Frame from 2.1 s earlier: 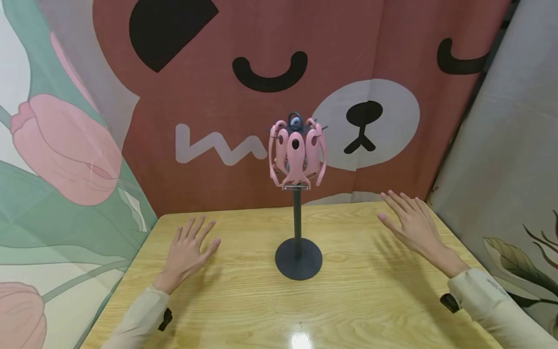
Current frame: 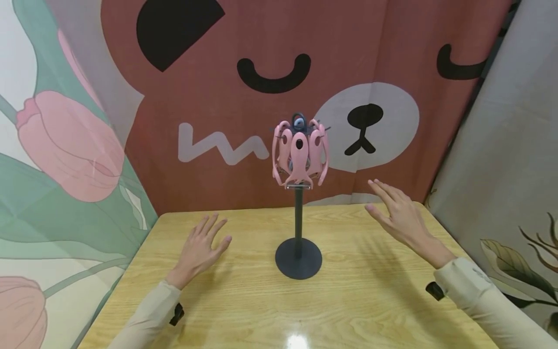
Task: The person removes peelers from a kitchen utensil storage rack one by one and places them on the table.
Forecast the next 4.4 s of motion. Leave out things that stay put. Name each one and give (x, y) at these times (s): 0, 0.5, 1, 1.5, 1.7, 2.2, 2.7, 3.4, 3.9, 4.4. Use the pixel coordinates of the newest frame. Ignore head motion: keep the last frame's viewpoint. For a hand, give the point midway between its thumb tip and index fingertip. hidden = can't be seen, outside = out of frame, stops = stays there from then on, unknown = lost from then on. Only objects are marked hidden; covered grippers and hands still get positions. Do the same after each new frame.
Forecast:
left hand: (230, 230) (232, 230) (237, 230) (241, 229) (243, 228) (245, 227) (251, 225) (254, 226) (256, 225) (261, 225)
right hand: (370, 195) (369, 192) (367, 184) (361, 179) (360, 176) (356, 171) (353, 167) (350, 162) (347, 159) (342, 155)

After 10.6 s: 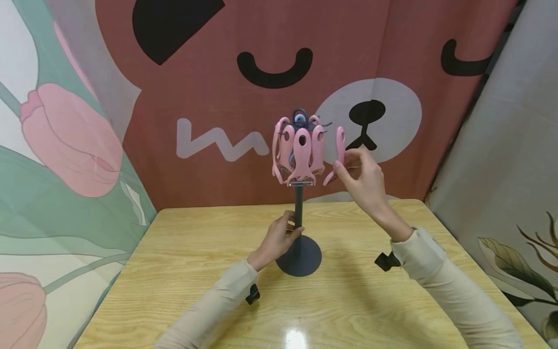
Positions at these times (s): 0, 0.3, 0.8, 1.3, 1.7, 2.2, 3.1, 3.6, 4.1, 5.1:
pink Y-shaped peeler: (340, 157) (340, 163) (338, 171) (337, 178) (336, 181) (334, 187) (336, 201) (336, 208) (334, 214) (332, 226)
right hand: (342, 160) (341, 166) (340, 175) (339, 182) (338, 185) (338, 192) (339, 204) (339, 213) (337, 218) (334, 229)

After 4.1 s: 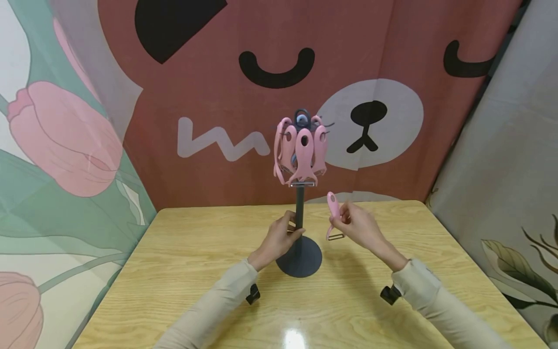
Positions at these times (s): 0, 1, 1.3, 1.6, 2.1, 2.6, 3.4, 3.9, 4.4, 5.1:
pink Y-shaped peeler: (335, 215) (333, 227) (333, 229) (332, 232) (331, 236) (331, 244) (331, 254) (332, 256) stops
right hand: (338, 219) (336, 230) (335, 232) (335, 235) (335, 239) (334, 246) (335, 256) (336, 257) (336, 258) (339, 247)

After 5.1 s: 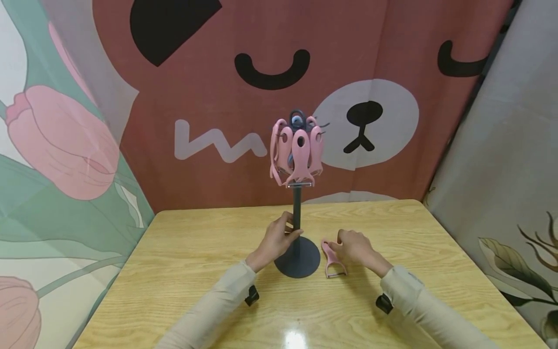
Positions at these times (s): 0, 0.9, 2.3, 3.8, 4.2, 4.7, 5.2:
right hand: (337, 247) (330, 229) (330, 205) (330, 185) (332, 176) (333, 167) (328, 160)

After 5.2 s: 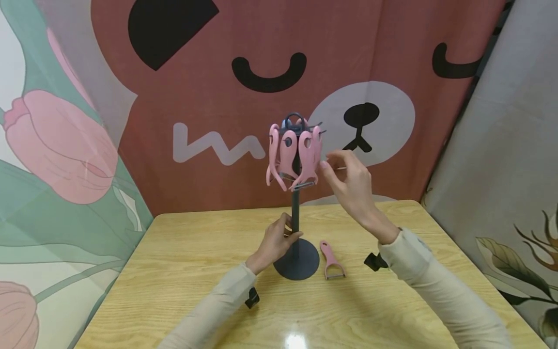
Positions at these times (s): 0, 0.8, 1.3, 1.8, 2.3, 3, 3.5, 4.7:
pink Y-shaped peeler: (317, 151) (317, 151) (317, 151) (319, 149) (323, 147) (325, 148) (325, 149) (333, 151)
right hand: (326, 161) (319, 159) (319, 157) (322, 154) (326, 151) (327, 150) (328, 150) (335, 152)

